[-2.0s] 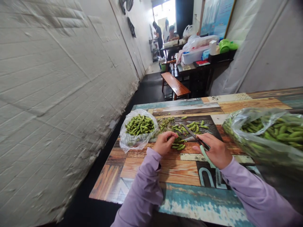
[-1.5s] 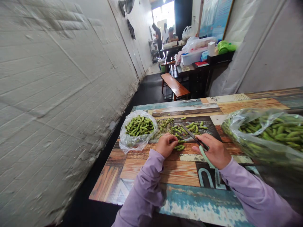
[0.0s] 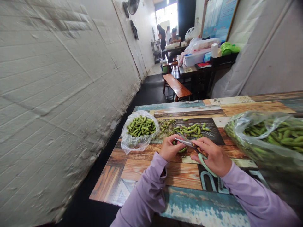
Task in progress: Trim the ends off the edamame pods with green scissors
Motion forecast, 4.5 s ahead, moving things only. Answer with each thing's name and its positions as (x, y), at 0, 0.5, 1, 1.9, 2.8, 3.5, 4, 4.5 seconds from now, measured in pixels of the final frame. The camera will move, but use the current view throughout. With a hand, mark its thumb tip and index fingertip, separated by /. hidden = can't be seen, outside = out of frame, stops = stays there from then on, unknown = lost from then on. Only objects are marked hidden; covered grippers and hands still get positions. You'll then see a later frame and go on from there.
green-handled scissors: (197, 150) (197, 150) (199, 146) (197, 150) (198, 148) (198, 148) (200, 145) (200, 144)
left hand: (188, 144)/(184, 143) (188, 144)/(184, 146) (184, 141)/(180, 140) (187, 144)/(184, 144) (181, 138)/(178, 137) (183, 139)/(180, 139) (173, 133)/(174, 135) (182, 150)/(182, 150)
right hand: (194, 156)/(190, 142) (195, 156)/(191, 145) (196, 151)/(195, 140) (194, 156)/(191, 144) (195, 153)/(193, 141) (195, 153)/(193, 144) (198, 149)/(196, 140) (197, 150)/(196, 140)

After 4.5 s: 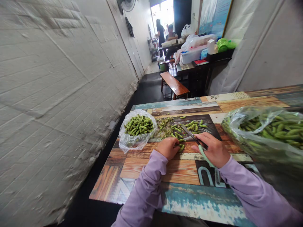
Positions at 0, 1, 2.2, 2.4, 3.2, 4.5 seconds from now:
handful of edamame pods: (170, 141) (174, 141) (172, 137) (168, 136) (175, 137) (175, 142)
left hand: (180, 147)/(180, 148) (184, 141)/(185, 141) (180, 137)/(178, 137) (176, 133)/(172, 135) (179, 135)/(178, 136) (178, 134)/(180, 133)
right hand: (194, 146)/(193, 137) (192, 152)/(189, 140) (193, 147)/(192, 138) stops

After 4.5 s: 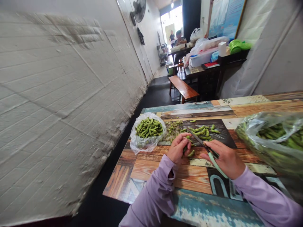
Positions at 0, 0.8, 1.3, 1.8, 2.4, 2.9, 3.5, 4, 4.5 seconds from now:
green-handled scissors: (206, 148) (210, 146) (210, 143) (209, 144) (209, 147) (205, 149) (205, 152) (205, 152) (208, 147)
handful of edamame pods: (186, 146) (156, 130) hidden hidden hidden hidden hidden hidden hidden
handful of edamame pods: hidden hidden hidden (190, 144) (188, 144) (188, 144) (185, 144) (184, 144) (185, 140)
left hand: (189, 138)/(191, 137) (162, 126)/(164, 126) (194, 153)/(191, 153) (192, 145)/(189, 142) (192, 144)/(192, 145) (194, 146)/(191, 145) (194, 146)/(192, 146) (194, 146)/(193, 148) (188, 141)/(185, 140)
right hand: (204, 154)/(201, 145) (206, 151)/(204, 142) (206, 149)/(205, 140) (207, 150)/(205, 141) (205, 152)/(204, 143) (203, 156)/(200, 143) (202, 160)/(197, 146) (202, 160)/(198, 147) (204, 153)/(203, 142)

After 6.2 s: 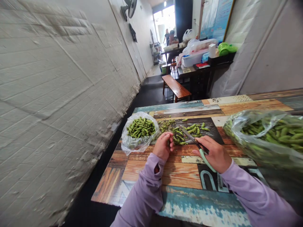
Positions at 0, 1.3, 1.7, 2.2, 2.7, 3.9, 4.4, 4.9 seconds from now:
handful of edamame pods: (169, 140) (189, 146) (187, 149) (185, 145) (176, 141) (176, 143) (180, 140) (177, 143)
left hand: (171, 135)/(172, 135) (188, 145)/(188, 147) (190, 146)/(193, 151) (192, 151)/(186, 150) (184, 143)/(181, 141) (181, 143)/(181, 143) (182, 141)/(182, 141) (186, 144)/(186, 145)
right hand: (196, 150)/(193, 140) (196, 147)/(194, 139) (195, 153)/(191, 145) (196, 149)/(193, 141) (195, 150)/(192, 141) (195, 150)/(193, 141) (194, 152)/(192, 141) (193, 158)/(189, 145)

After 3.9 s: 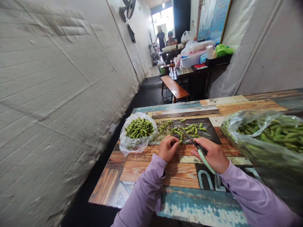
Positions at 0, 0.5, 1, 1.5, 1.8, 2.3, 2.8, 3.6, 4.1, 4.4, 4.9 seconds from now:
handful of edamame pods: (174, 143) (178, 141) (175, 143) (174, 143) (171, 141) (174, 145) (175, 145) (174, 147) (168, 142) (165, 142) (169, 143)
left hand: (179, 143)/(179, 144) (180, 141)/(180, 142) (184, 144)/(184, 145) (184, 144)/(185, 145) (178, 139)/(177, 140) (177, 139)/(175, 138) (178, 141)/(176, 140) (180, 143)/(178, 142) (169, 135)/(169, 137) (168, 135)/(167, 134) (172, 143)/(173, 142)
right hand: (193, 150)/(191, 141) (192, 152)/(190, 142) (190, 158)/(187, 145) (191, 156)/(187, 146) (193, 152)/(190, 142) (191, 156)/(188, 143) (191, 155)/(188, 142) (191, 156)/(187, 145) (193, 152)/(191, 142) stops

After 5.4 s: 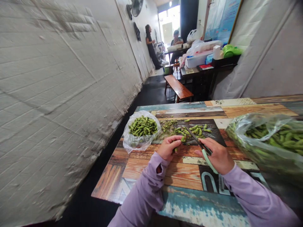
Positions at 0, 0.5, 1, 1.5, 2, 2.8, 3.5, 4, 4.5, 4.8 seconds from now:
handful of edamame pods: (179, 144) (177, 145) (178, 147) (179, 145) (177, 144) (177, 145) (180, 149) (182, 151) (177, 148) (152, 132)
left hand: (183, 142)/(183, 139) (184, 143)/(183, 139) (184, 140)/(184, 145) (188, 144)/(189, 143) (188, 144)/(187, 147) (180, 137)/(179, 138) (187, 143)/(186, 142) (187, 144)/(185, 143) (181, 140)/(181, 142) (157, 124)/(153, 126)
right hand: (200, 149)/(197, 141) (199, 151)/(196, 142) (196, 155)/(193, 143) (195, 156)/(192, 144) (195, 158)/(192, 145) (198, 151)/(196, 142) (195, 156)/(192, 144) (196, 155)/(192, 145) (196, 153)/(193, 144) (199, 147)/(198, 139)

